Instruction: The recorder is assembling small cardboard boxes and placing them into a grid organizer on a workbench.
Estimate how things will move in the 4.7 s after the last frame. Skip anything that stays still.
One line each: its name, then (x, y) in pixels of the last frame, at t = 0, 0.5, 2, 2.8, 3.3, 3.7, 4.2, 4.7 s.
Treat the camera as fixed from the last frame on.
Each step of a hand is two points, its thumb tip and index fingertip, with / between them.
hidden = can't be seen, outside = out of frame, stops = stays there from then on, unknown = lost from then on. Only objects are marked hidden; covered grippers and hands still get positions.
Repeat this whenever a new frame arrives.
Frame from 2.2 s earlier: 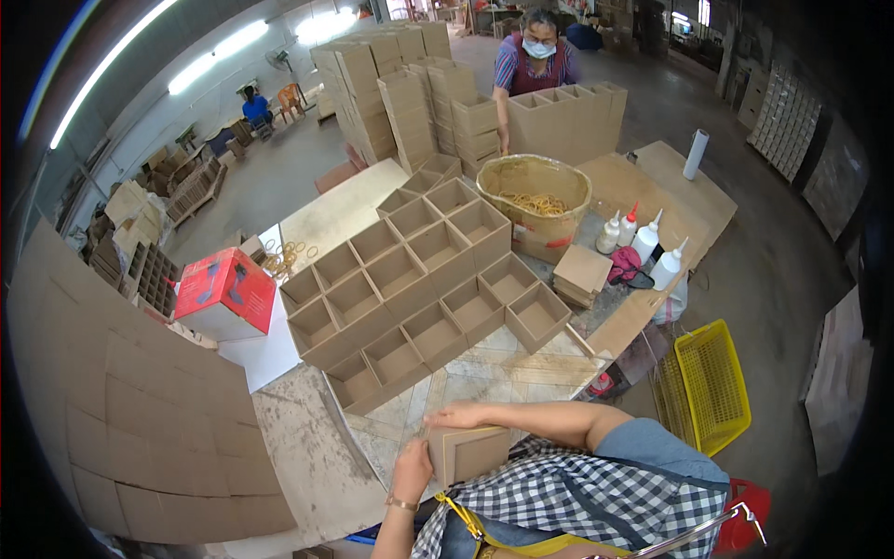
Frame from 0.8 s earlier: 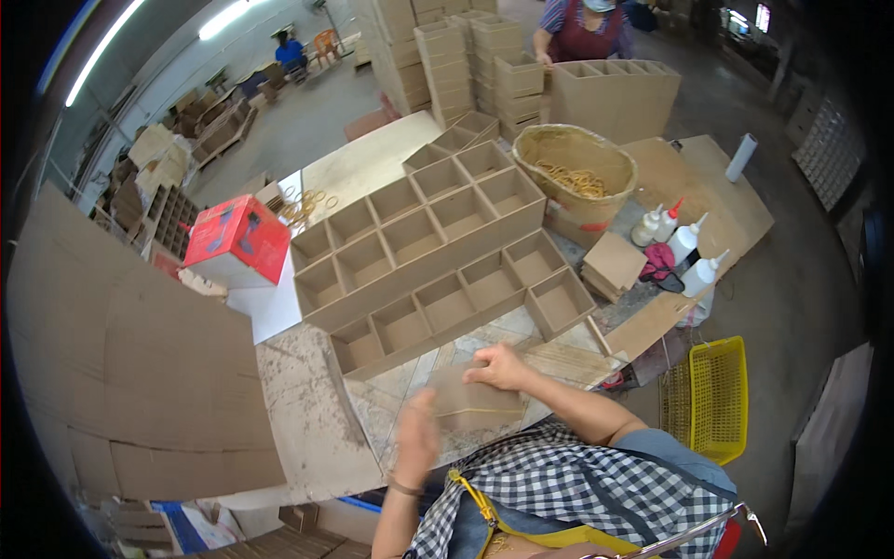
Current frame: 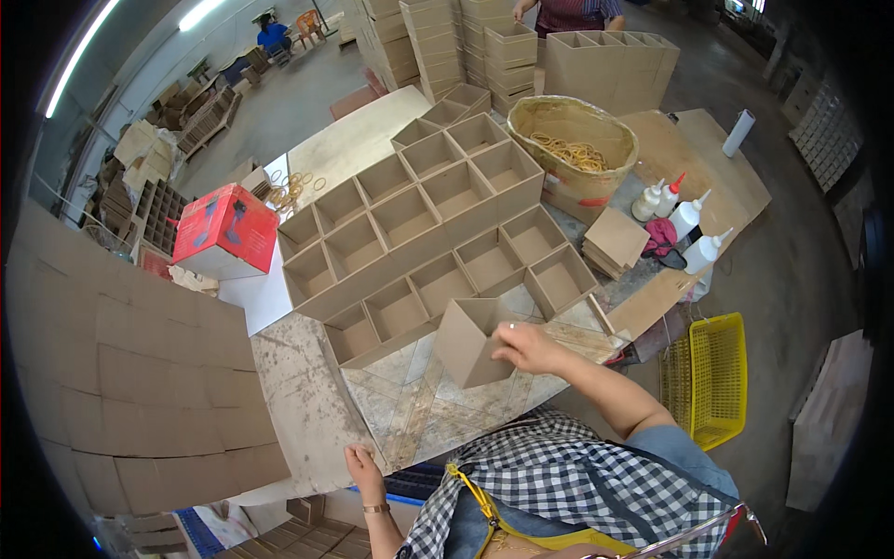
small open cardboard box: (474, 342) (518, 304) stops
small open cardboard box: hidden hidden hidden (368, 517) (421, 434) (449, 420) (445, 405) (469, 312)
left hand: (359, 447)/(364, 449) (393, 450)/(395, 457) (298, 498)/(294, 500) (351, 535)/(347, 524) (393, 458)/(382, 448) (388, 404)/(383, 409) (423, 434)/(417, 429) (404, 484)/(402, 486)
right hand: (495, 356)/(499, 343) (532, 338)/(528, 336) (450, 366)/(454, 369) (388, 428)/(365, 406) (366, 435)/(387, 428) (398, 396)/(390, 391) (416, 385)/(451, 374) (493, 270)/(494, 285)

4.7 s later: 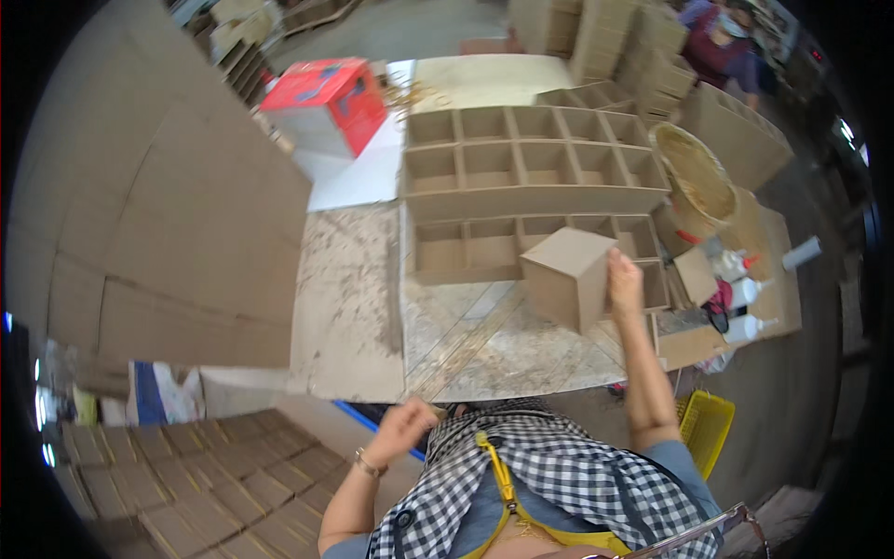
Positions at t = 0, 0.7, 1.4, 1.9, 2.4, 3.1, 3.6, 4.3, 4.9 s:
small open cardboard box: (570, 277) hidden hidden (548, 309) stops
small open cardboard box: hidden hidden outside (446, 430) (492, 414) (494, 306) hidden hidden (497, 306)
small open cardboard box: hidden hidden hidden hidden hidden hidden hidden outside (460, 431)
bunch of yellow rubber bands: hidden hidden hidden (403, 450) (416, 452) (436, 455) outside (325, 509) (436, 362)
left hand: (434, 419)/(429, 420) (220, 528)/(204, 529) outside (410, 424)/(421, 420) (406, 351)/(406, 356) (430, 468)/(426, 469) outside (334, 519)/(322, 524) (423, 363)/(423, 363)
right hand: (612, 250)/(601, 264) (527, 326)/(530, 304) (313, 486)/(263, 465) (416, 400)/(427, 394) (477, 387)/(479, 370) (519, 272)/(514, 279) (515, 317)/(510, 304) (338, 519)/(292, 489) (443, 383)/(436, 356)

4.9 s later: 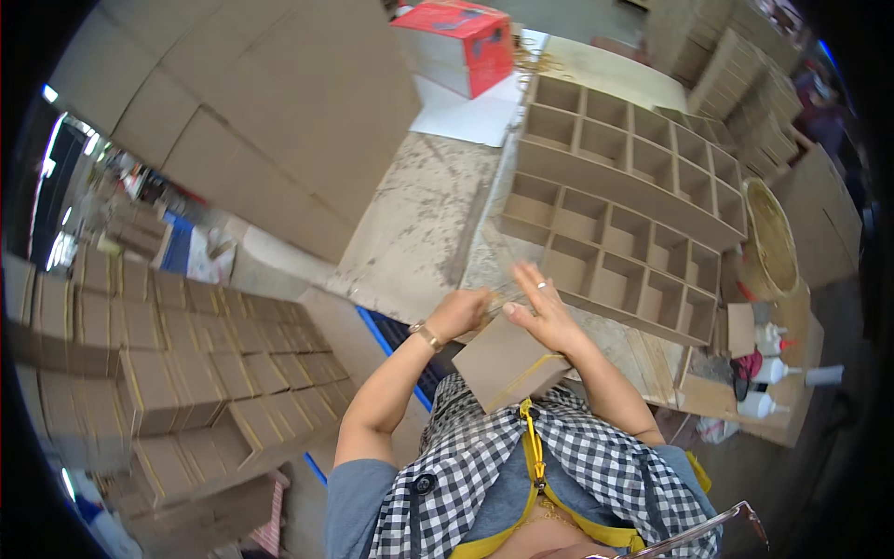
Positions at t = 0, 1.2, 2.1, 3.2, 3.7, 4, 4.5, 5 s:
small open cardboard box: (508, 362) (510, 257) hidden hidden (530, 250) stops
small open cardboard box: hidden hidden (234, 450) (400, 422) (432, 424) (496, 380) (593, 374) (658, 369)
bunch of yellow rubber bands: (492, 303) (347, 397) (247, 481) (341, 376) (381, 354) (464, 424) (549, 417) (588, 408)
left hand: (480, 300)/(479, 301) (329, 385)/(343, 395) (246, 481)/(241, 480) (335, 374)/(326, 368) (366, 339)/(374, 335) (470, 417)/(477, 394) (560, 408)/(571, 395) (569, 424)/(577, 419)
right hand: (501, 318)/(501, 292) (503, 291)/(504, 287) (433, 339)/(424, 330) (345, 385)/(375, 376) (409, 409)/(403, 375) (498, 358)/(525, 355) (610, 353)/(620, 361) (710, 357)/(694, 371)

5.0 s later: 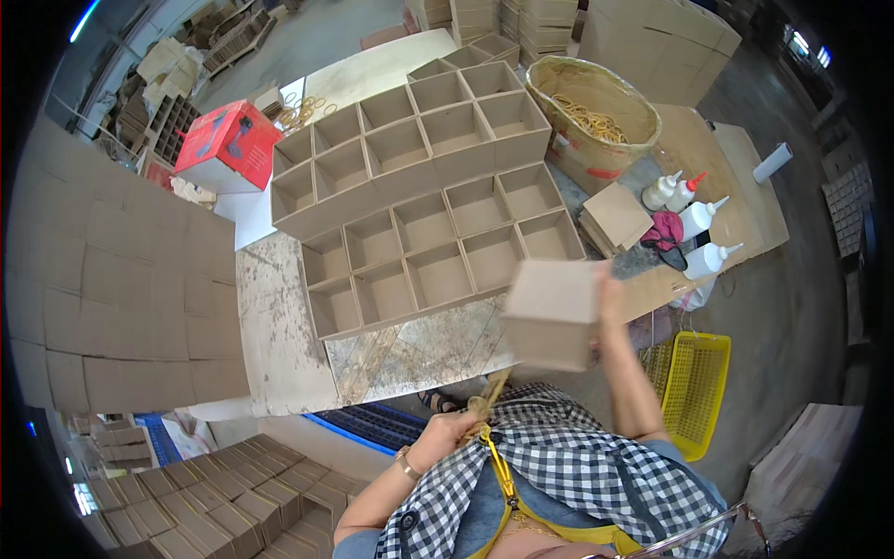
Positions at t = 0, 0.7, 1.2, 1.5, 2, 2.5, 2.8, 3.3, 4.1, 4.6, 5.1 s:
small open cardboard box: (494, 260) (494, 260) (494, 260) (494, 260) (492, 264) (480, 271) (451, 259) (446, 95) (456, 104) stops
small open cardboard box: (440, 275) (440, 275) (440, 275) (440, 275) (440, 280) (422, 297) (376, 297) (376, 117) (389, 125) stops
small open cardboard box: (386, 291) (386, 291) (386, 291) (386, 291) (388, 298) (361, 323) (300, 334) (308, 143) (327, 150) stops
small open cardboard box: (334, 307) (334, 307) (334, 307) (334, 307) (328, 313) (294, 347) (222, 365) (227, 177) (254, 174) stops
two-row grid of cardboard boxes: (432, 247) (432, 247) (432, 247) (432, 247) (433, 255) (410, 267) (362, 257) (367, 87) (381, 99) stops
bunch of yellow rubber bands: (482, 405) (601, 75) hidden hidden hidden hidden hidden hidden hidden hidden hidden
left hand: (473, 429)/(476, 421) (608, 82)/(599, 72) (565, 125)/(564, 115) (342, 298)/(321, 281) (366, 284)/(365, 274) (333, 307)/(333, 300) (266, 315)/(264, 300) (283, 133)/(277, 125) (307, 143)/(303, 138) stops
right hand: (591, 271)/(585, 295) (541, 371)/(544, 357) (540, 357)/(546, 335) (523, 257)/(528, 218) (510, 241)/(508, 233) (499, 240)/(494, 229) (485, 219)/(476, 206) (455, 78)/(461, 65) (461, 88)/(466, 77) stops

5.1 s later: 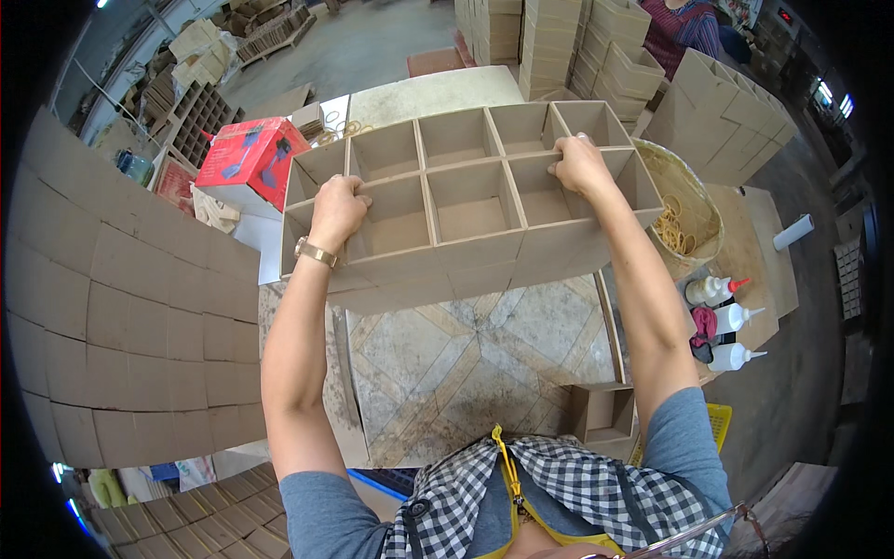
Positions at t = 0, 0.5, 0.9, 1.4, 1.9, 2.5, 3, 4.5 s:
small open cardboard box: (299, 233) (296, 255) (296, 255) (296, 255) (296, 255) (296, 255) (296, 255) hidden
small open cardboard box: (601, 412) (601, 412) (600, 398) (590, 297) (585, 310) stops
left hand: (367, 202)/(361, 188) (287, 192)/(275, 178) (287, 299)/(293, 282) (273, 256)/(257, 239) (375, 194)/(365, 164) (373, 193)/(367, 194) (369, 187)/(350, 159) (396, 555)/(386, 544)
right hand: (555, 169)/(561, 159) (639, 288)/(637, 277) (581, 415)/(593, 412) (563, 309)/(575, 306) (588, 155)/(580, 104) (571, 156)/(564, 144) (547, 162)/(558, 137) (374, 555)/(388, 540)

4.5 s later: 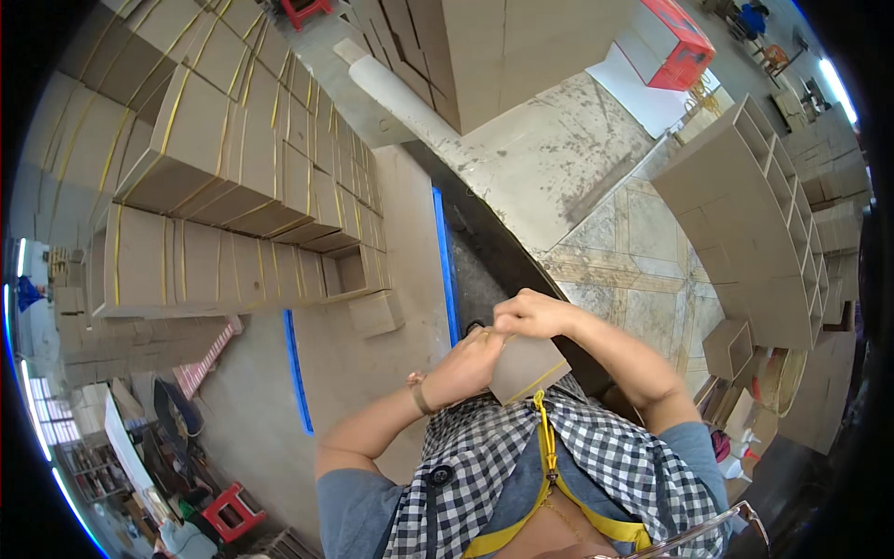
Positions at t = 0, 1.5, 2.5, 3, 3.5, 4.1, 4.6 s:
small open cardboard box: (527, 366) (662, 350) (723, 313) stops
small open cardboard box: (376, 313) (376, 313) (376, 313) (376, 313) (376, 313) (387, 328) (445, 323)
left hand: (497, 352)/(505, 332) (623, 374)/(620, 352) (392, 330)/(370, 322) (387, 309)/(354, 306) (392, 311)/(384, 322) (382, 331)/(376, 320) (440, 334)/(432, 334)
right hand: (493, 330)/(505, 330) (656, 346)/(648, 338) (710, 329)/(715, 332) (713, 363)/(715, 369) (686, 348)/(695, 342) (566, 310)/(561, 308) (505, 339)/(502, 330)

